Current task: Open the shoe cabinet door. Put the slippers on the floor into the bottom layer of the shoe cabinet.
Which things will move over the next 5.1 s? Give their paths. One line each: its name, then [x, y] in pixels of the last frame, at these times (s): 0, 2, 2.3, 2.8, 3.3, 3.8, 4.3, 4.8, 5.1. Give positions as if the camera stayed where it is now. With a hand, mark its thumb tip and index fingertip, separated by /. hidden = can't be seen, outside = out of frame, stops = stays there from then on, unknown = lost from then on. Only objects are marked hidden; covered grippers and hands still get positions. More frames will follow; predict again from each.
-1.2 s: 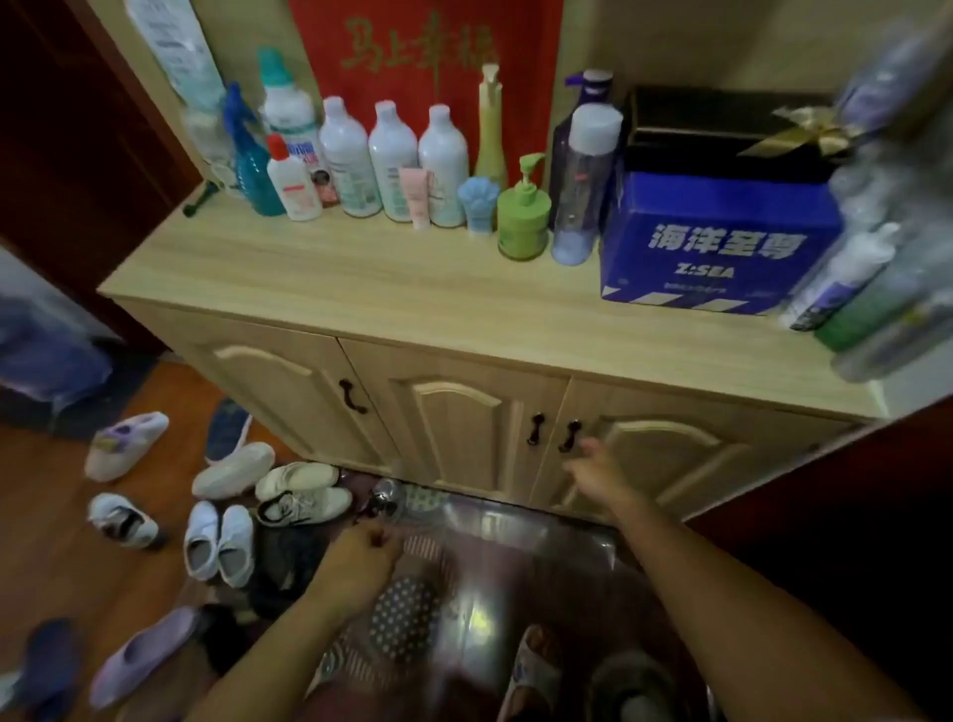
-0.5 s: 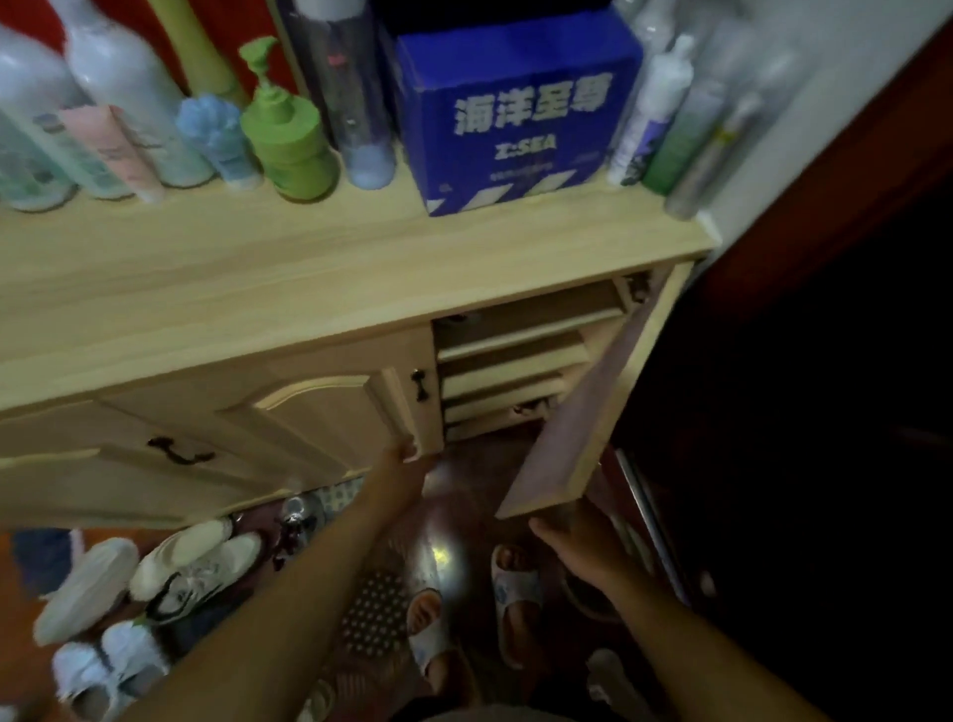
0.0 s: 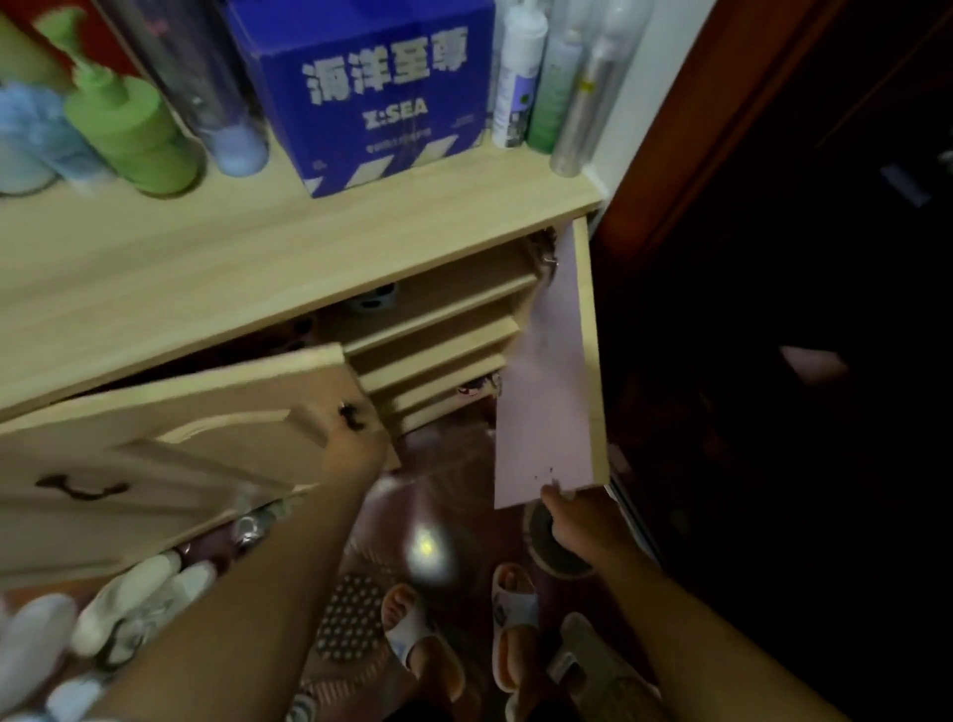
light wood cabinet door: [554, 372] [540, 647] hidden hidden hidden hidden hidden hidden hidden
light wood cabinet door: [223, 444] [202, 542] stops
left hand: [374, 427]/[369, 425] outside outside outside outside outside outside outside outside
right hand: [550, 486]/[557, 505] outside outside outside outside outside outside outside outside

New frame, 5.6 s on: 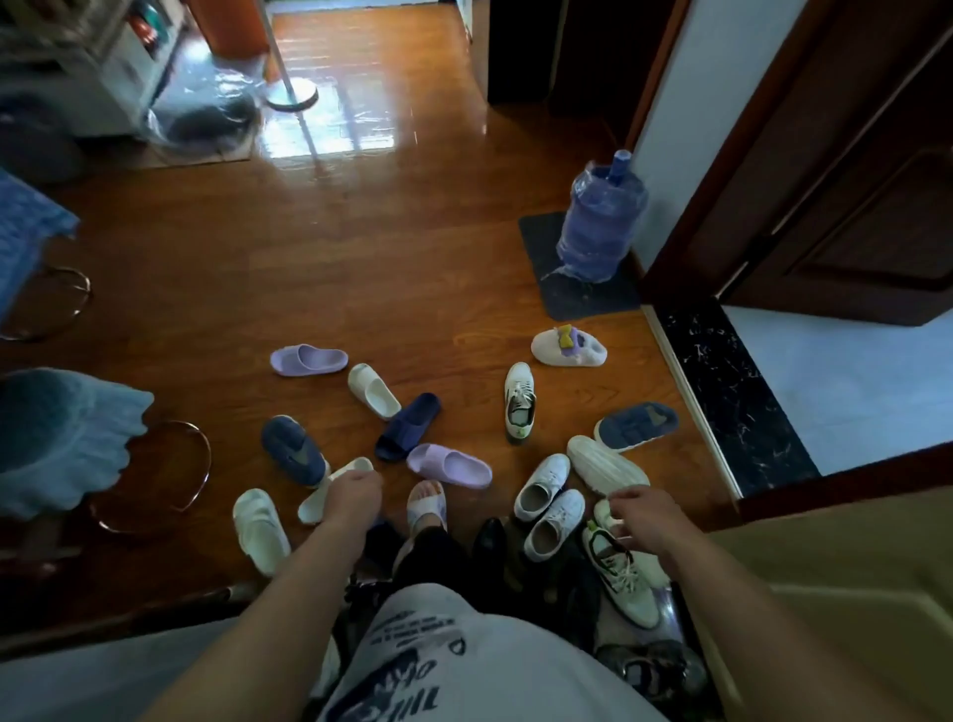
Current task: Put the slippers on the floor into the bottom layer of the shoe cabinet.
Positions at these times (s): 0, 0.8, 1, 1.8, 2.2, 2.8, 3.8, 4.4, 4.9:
white slide slipper: [328, 493] [328, 493] [337, 490] [361, 441] [421, 439] [401, 649] outside outside outside
white slide slipper: [374, 390] [374, 390] [370, 386] [447, 377] [565, 464] [500, 679] hidden outside outside
left hand: [373, 477]/[376, 475] [336, 464]/[338, 467] [341, 474]/[337, 476] [347, 437]/[352, 427] [398, 458]/[413, 436] outside/[435, 655] outside outside outside
right hand: [614, 509]/[606, 505] [390, 406]/[392, 412] [365, 393]/[363, 395] [436, 373]/[428, 366] [559, 451]/[555, 438] outside outside outside outside

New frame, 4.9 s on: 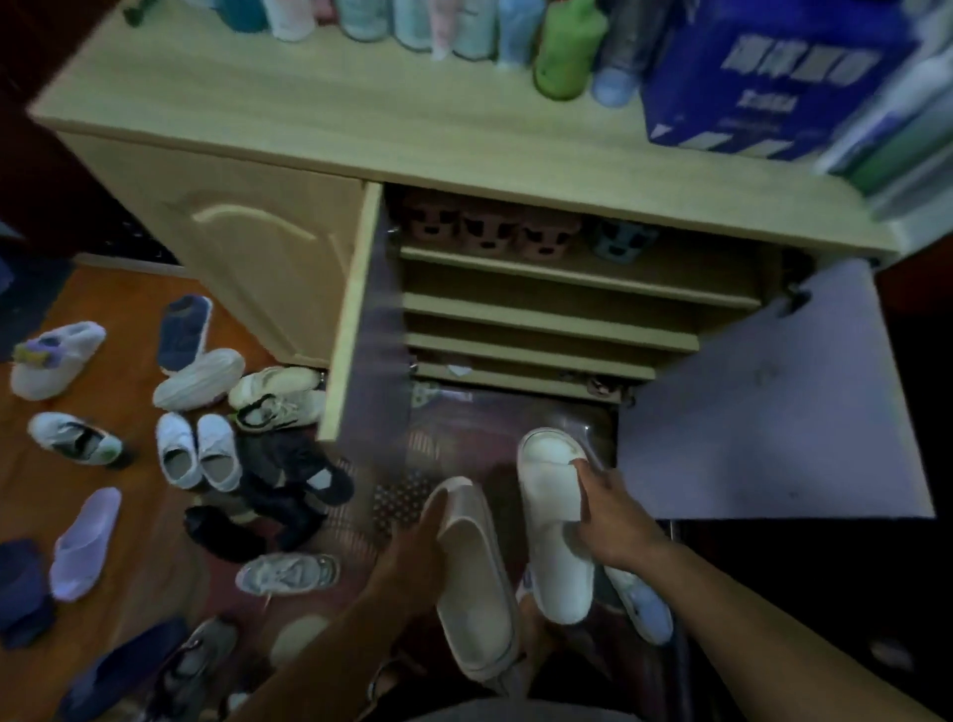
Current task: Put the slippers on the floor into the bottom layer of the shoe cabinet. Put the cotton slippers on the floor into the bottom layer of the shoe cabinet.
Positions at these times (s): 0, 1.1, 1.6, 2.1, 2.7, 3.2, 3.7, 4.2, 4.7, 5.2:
white slide slipper: [474, 578] [435, 426] [436, 438] [436, 438] hidden hidden hidden hidden hidden hidden
white slide slipper: [555, 521] [465, 437] [467, 441] [467, 441] hidden hidden hidden hidden hidden hidden
blue padded cotton slipper: outside outside outside outside outside outside outside outside outside [124, 392]
left hand: [429, 541]/[433, 487] [432, 439]/[419, 428] [461, 540]/[468, 537] outside outside outside outside outside outside [58, 389]/[56, 385]
right hand: [568, 526]/[571, 459] [474, 441]/[483, 421] [535, 500]/[524, 480] [389, 627]/[375, 636] [133, 635]/[120, 634] [30, 531]/[38, 532] outside [67, 581]/[77, 582] [9, 507]/[26, 503] [138, 383]/[132, 378]

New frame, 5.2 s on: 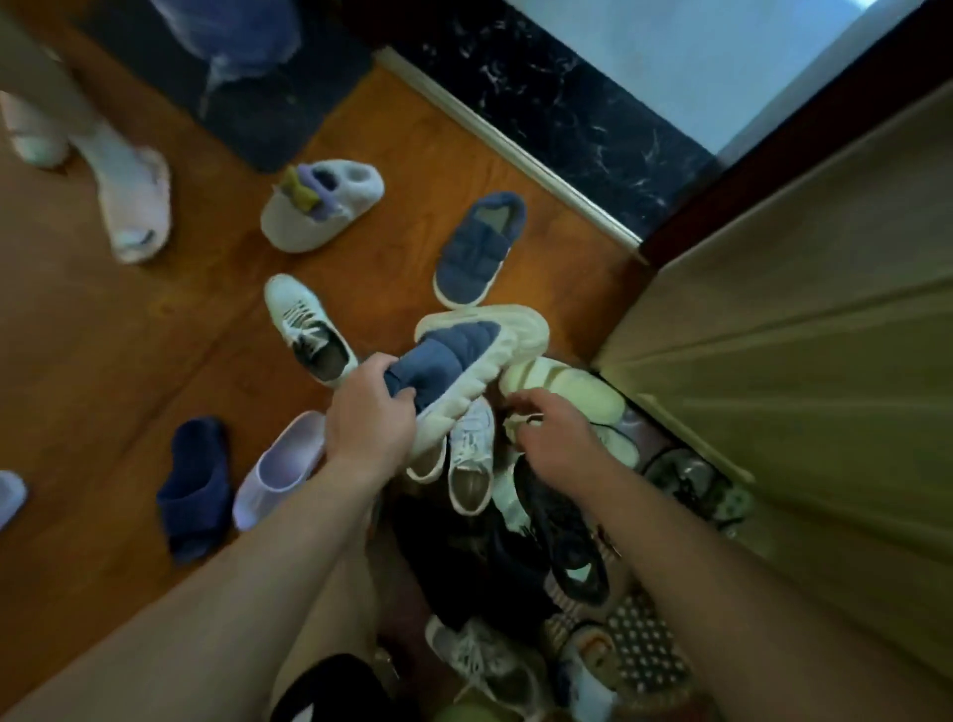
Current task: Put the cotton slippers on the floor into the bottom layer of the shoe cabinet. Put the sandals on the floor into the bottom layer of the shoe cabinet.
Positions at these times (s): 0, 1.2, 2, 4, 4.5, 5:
blue padded cotton slipper: [444, 372] [363, 299] outside hidden [825, 652] [825, 652]
blue padded cotton slipper: [479, 249] [490, 279] outside hidden outside outside
left hand: [406, 383]/[402, 368] [363, 300]/[355, 297] outside unknown
right hand: [516, 427]/[502, 400] [515, 284]/[517, 299] outside unknown

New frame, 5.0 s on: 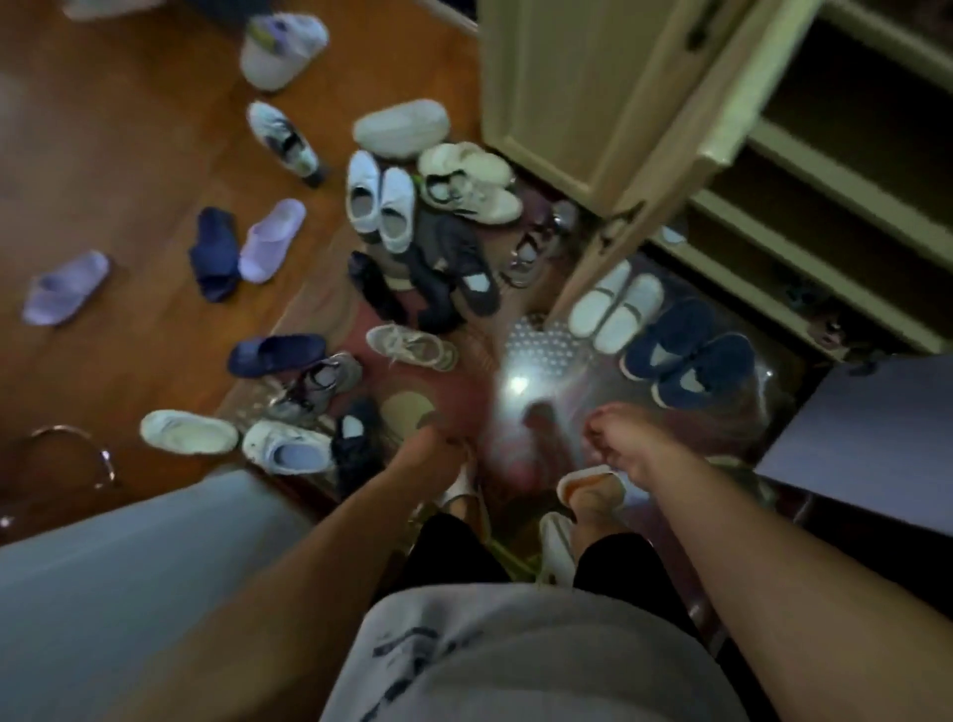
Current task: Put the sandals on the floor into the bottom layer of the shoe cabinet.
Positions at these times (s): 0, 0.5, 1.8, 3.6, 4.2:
cream double-strap sandal: [189, 433] [189, 433] [189, 433] [206, 378] [312, 277]
left hand: [459, 449]/[463, 446] [332, 440]/[335, 436] [222, 414]/[235, 413] [208, 354]/[192, 350] [307, 251]/[295, 240]
right hand: [592, 433]/[585, 428] [447, 370]/[439, 365] [281, 321]/[273, 326] [327, 287]/[328, 288] [410, 212]/[408, 209]

